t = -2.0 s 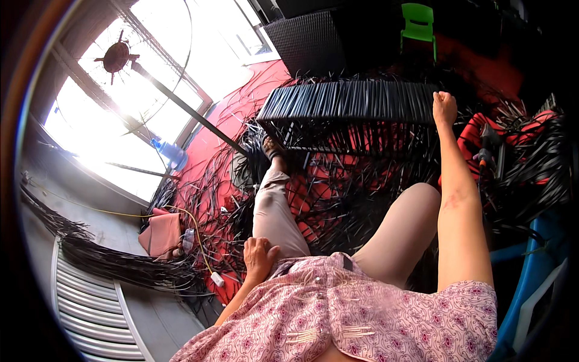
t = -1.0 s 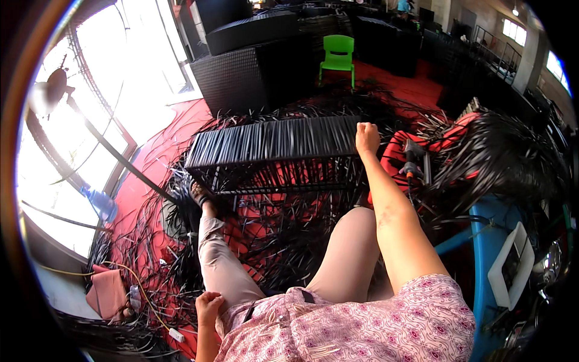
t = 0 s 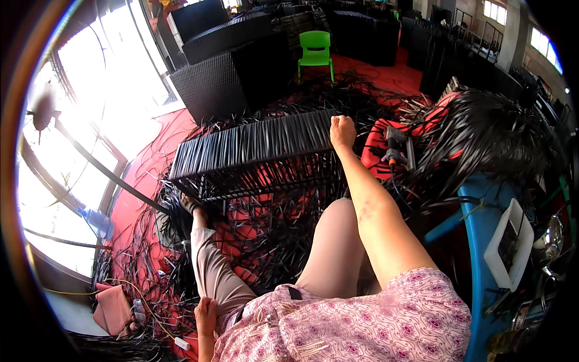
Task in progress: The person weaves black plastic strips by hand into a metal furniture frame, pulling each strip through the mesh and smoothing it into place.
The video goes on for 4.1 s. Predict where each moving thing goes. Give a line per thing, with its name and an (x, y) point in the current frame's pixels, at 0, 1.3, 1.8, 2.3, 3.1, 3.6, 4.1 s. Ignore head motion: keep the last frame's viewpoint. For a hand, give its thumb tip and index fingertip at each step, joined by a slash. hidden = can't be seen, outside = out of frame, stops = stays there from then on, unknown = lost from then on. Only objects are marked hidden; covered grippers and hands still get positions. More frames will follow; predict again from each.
left hand: (213, 302)/(212, 304) (264, 297)/(273, 294) (269, 305)/(292, 296) (282, 303)/(301, 301) (302, 259)/(305, 256) (241, 162)/(230, 146) (246, 164)/(236, 154)
right hand: (334, 115)/(337, 121) (341, 122)/(342, 127) (341, 125)/(342, 128) (340, 129)/(341, 133) (341, 132)/(341, 136) stops

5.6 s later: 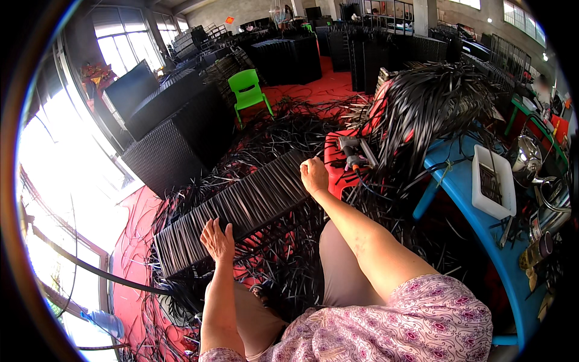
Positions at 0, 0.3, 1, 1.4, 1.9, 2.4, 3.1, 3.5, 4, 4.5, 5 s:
right hand: (304, 164)/(305, 166) (304, 164)/(305, 167) (303, 164)/(304, 167) (303, 163)/(304, 167) (304, 164)/(305, 166) (304, 163)/(305, 166) (303, 163)/(305, 165) (304, 164)/(305, 165) (303, 164)/(305, 165) (351, 200)/(344, 212) (327, 212)/(320, 225)

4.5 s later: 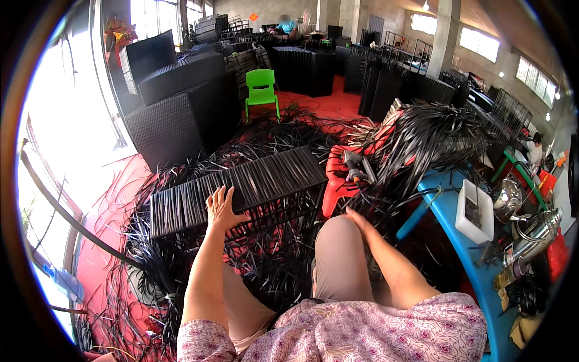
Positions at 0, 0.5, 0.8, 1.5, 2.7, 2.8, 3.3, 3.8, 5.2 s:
metal furniture frame woven with black strips: (240, 192) (231, 198) (228, 201) (226, 194) (219, 197) (219, 196) (219, 196) (218, 198) (232, 195)
left hand: (249, 219)/(232, 187) (247, 220)/(231, 190) (246, 220)/(231, 190) (237, 203)/(223, 186) (234, 212)/(218, 188) (235, 211)/(218, 188) (232, 215)/(217, 190) (235, 215)/(219, 191) (220, 210)/(213, 189)
right hand: (348, 207)/(338, 218) (324, 214)/(315, 225) (330, 210)/(322, 221) (360, 213)/(347, 214) (342, 289)/(352, 280) (342, 289)/(351, 281) (338, 289)/(340, 281) (353, 314)/(348, 308) (349, 295)/(346, 295)

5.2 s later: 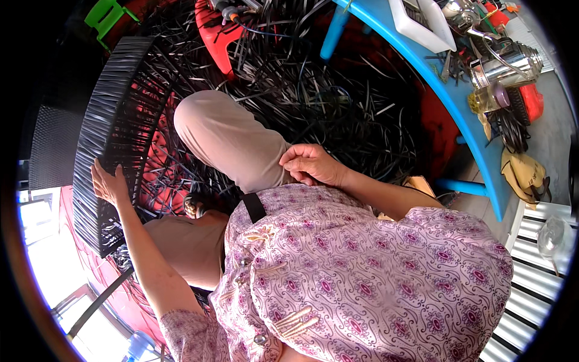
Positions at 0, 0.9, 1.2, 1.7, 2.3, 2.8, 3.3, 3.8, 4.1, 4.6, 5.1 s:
metal furniture frame woven with black strips: (113, 140) (105, 159) (104, 175) (107, 160) (120, 155) (128, 149) (133, 124) (144, 116) (144, 113) (142, 111) (141, 109)
left hand: (116, 165)/(94, 158) (121, 169)/(99, 161) (126, 167)/(103, 159) (124, 179)/(100, 170) (135, 194)/(104, 182) (145, 129)/(120, 117) (149, 92)/(138, 77) (149, 87)/(137, 75) stops
right hand: (287, 165)/(283, 165) (175, 70)/(175, 72) (171, 37)/(178, 43) (153, 50)/(160, 59) (180, 86)/(183, 91) (192, 96)/(192, 103) (311, 49)/(306, 49) (275, 107)/(275, 106) (273, 106)/(274, 106) (269, 107)/(271, 105) (273, 97)/(275, 97)

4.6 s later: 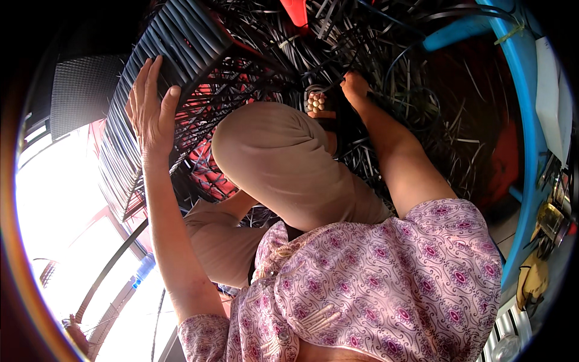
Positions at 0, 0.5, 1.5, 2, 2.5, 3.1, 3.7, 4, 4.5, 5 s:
metal furniture frame woven with black strips: (170, 101) (169, 97) (169, 100) (155, 104) (152, 118) (153, 123) stops
long black plastic strip: hidden hidden hidden hidden hidden hidden (256, 277) (227, 245) (259, 254) (340, 269)
left hand: (177, 85)/(157, 57) (179, 84)/(158, 57) (181, 84)/(158, 57) (185, 79)/(157, 56) (186, 89)/(157, 64) (183, 123)/(146, 95) (253, 270)/(270, 266) (170, 294)/(175, 293) (183, 284)/(187, 280) (299, 275)/(300, 271)
right hand: (343, 80)/(345, 78) (350, 69)/(353, 68) (334, 79)/(339, 81) (335, 74)/(337, 73) (419, 167)/(420, 171) (443, 198)/(443, 211) (250, 285)/(248, 274) (445, 69)/(447, 93) (439, 176)/(440, 183) (457, 210)/(458, 211)

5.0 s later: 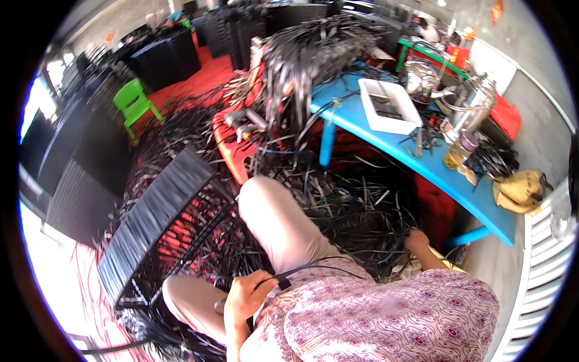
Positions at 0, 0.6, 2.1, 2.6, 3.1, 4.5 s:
long black plastic strip: (299, 269) (266, 272) (283, 261) (290, 263) (287, 263) hidden
left hand: (271, 284)/(272, 283) (250, 287)/(246, 282) (232, 286)/(235, 285) (236, 287)/(236, 283) (271, 281)/(266, 268) (141, 255)/(150, 255)
right hand: (406, 239)/(409, 239) (287, 268)/(278, 261) (305, 246)/(309, 249) (310, 246)/(313, 251) (303, 248)/(280, 224) (213, 150)/(212, 154)

